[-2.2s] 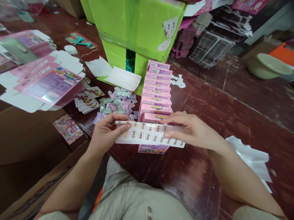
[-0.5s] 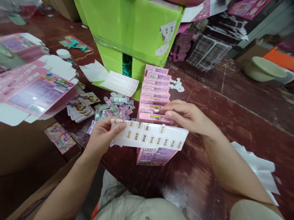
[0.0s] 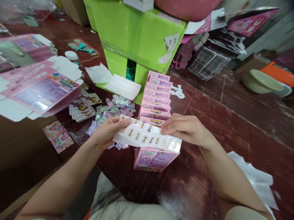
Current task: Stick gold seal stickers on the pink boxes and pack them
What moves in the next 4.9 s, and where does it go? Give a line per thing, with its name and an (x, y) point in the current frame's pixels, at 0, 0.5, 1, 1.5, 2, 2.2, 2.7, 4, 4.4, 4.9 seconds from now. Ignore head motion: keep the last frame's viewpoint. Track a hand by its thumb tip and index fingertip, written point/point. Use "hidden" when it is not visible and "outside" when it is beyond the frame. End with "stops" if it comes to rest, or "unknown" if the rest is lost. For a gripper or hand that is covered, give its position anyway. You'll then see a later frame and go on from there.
white sheet of gold seal stickers: (147, 136) (150, 134) (145, 130) (146, 130) (147, 134) (147, 136) (153, 136) (158, 125) (160, 123) (161, 116)
left hand: (134, 122)/(133, 123) (129, 120)/(133, 120) (131, 119)/(134, 119) (132, 118)/(134, 119) (131, 120)/(132, 122) (130, 120)/(131, 122) (136, 121)/(133, 123) (138, 111)/(137, 113) (141, 107)/(140, 109) (143, 100)/(139, 108)
right hand: (167, 133)/(162, 136) (167, 126)/(163, 124) (160, 128)/(155, 127) (160, 125)/(156, 126) (158, 106)/(155, 105) (156, 106)/(152, 101) (156, 104)/(156, 104) (162, 95)/(165, 96) (157, 98)/(159, 95) (157, 101)/(156, 102)

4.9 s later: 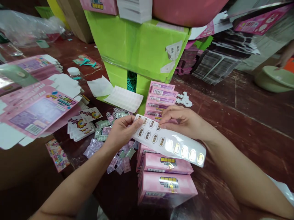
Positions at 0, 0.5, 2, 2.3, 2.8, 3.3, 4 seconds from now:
white sheet of gold seal stickers: (168, 141) (163, 131) (166, 123) (172, 123) (170, 121) (170, 122) (174, 111)
left hand: (144, 119)/(140, 127) (145, 114)/(143, 117) (150, 106)/(148, 114) (153, 105)/(147, 116) (151, 105)/(146, 116) (153, 105)/(150, 115) (161, 87)/(160, 96)
right hand: (161, 122)/(160, 122) (162, 102)/(162, 101) (163, 95)/(163, 95) (160, 104)/(159, 105) (164, 90)/(166, 87) (163, 93)/(160, 96) (180, 77)/(180, 80)

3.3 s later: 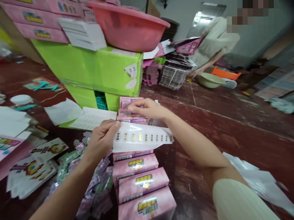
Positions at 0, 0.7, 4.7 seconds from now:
white sheet of gold seal stickers: (142, 137) (145, 124) hidden
pale green plastic basin: (210, 80) (210, 80) outside
left hand: (121, 124)/(121, 134) (128, 104)/(129, 113) unknown
right hand: (130, 110)/(129, 112) (142, 93)/(143, 95) unknown

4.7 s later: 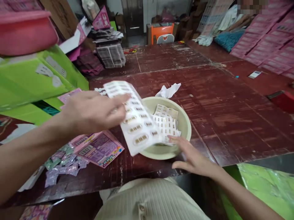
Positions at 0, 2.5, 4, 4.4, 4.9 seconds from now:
white sheet of gold seal stickers: hidden (29, 193) (106, 165) (121, 194) (128, 179)
row of pink boxes: (87, 133) (87, 133) (91, 134) (106, 128) (120, 133)
pale green plastic basin: (163, 127) (100, 79) (103, 80) stops
right hand: (175, 154)/(169, 140) (104, 79)/(104, 84) (65, 109)/(77, 110) (127, 74)/(130, 89) (131, 100)/(128, 98)

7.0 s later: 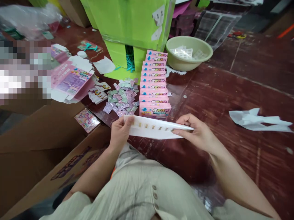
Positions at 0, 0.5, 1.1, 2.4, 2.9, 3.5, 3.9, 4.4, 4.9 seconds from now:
white sheet of gold seal stickers: (157, 128) (156, 137) (155, 140) (134, 129) (134, 130) (136, 120) (138, 114) (141, 111) (141, 102)
left hand: (133, 116)/(132, 122) (138, 127)/(136, 123) (137, 129)/(135, 129) (119, 121)/(117, 124) (121, 120)/(119, 122) (122, 111)/(120, 115) (125, 105)/(123, 109) (126, 103)/(125, 107) (129, 96)/(127, 99)
right hand: (172, 130)/(175, 125) (176, 128)/(178, 125) (177, 127)/(176, 129) (162, 119)/(161, 119) (155, 105)/(155, 105) (154, 100)/(156, 100) (154, 100)/(151, 99) (153, 90)/(152, 90) (151, 98)/(151, 97)

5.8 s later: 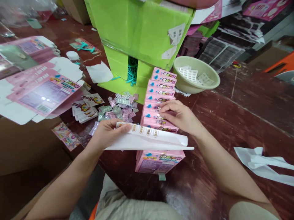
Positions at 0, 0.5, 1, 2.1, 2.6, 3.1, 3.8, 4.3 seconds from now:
white sheet of gold seal stickers: (149, 138) (150, 130) (150, 126) (154, 124) (155, 123) (152, 116) (159, 114) (160, 112)
left hand: (132, 124)/(129, 129) (136, 118)/(133, 120) (138, 115)/(135, 119) (138, 111)/(134, 116) (142, 111)/(140, 114) (144, 106)/(137, 115) (145, 102)/(142, 107) (147, 98)/(144, 105)
right hand: (161, 115)/(160, 115) (161, 121)/(159, 120) (161, 119)/(164, 122) (162, 104)/(165, 106) (159, 115)/(160, 115) (164, 111)/(162, 111) (162, 96)/(168, 94) (161, 96)/(158, 97)

